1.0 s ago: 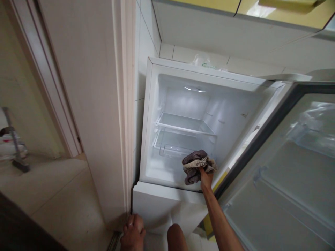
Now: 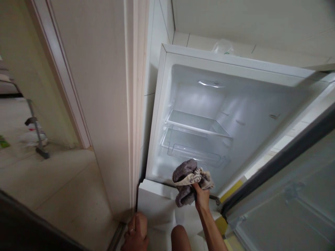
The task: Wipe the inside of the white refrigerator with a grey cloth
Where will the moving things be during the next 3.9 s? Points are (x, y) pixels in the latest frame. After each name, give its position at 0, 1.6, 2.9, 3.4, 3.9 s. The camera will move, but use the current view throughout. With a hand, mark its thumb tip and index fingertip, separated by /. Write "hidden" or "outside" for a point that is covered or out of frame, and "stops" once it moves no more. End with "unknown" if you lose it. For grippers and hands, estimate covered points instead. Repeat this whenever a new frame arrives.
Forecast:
grey cloth: (191, 181) (162, 155) hidden hidden (200, 174)
left hand: (144, 237)/(138, 217) (148, 224)/(143, 214) (148, 219)/(144, 210) (148, 218)/(140, 214) (148, 216)/(140, 214)
right hand: (194, 180)/(197, 173) (166, 148)/(163, 148) unknown

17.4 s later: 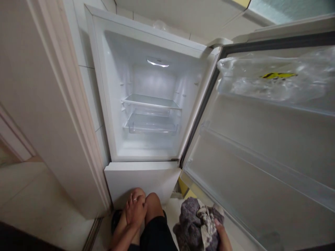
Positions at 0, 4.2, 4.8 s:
grey cloth: (198, 224) (224, 147) hidden
white upper refrigerator door: (267, 139) (144, 88) (148, 89)
left hand: (142, 204)/(142, 199) (110, 133)/(83, 118) (115, 126)/(96, 115)
right hand: (213, 223)/(210, 222) (240, 142)/(235, 140) unknown

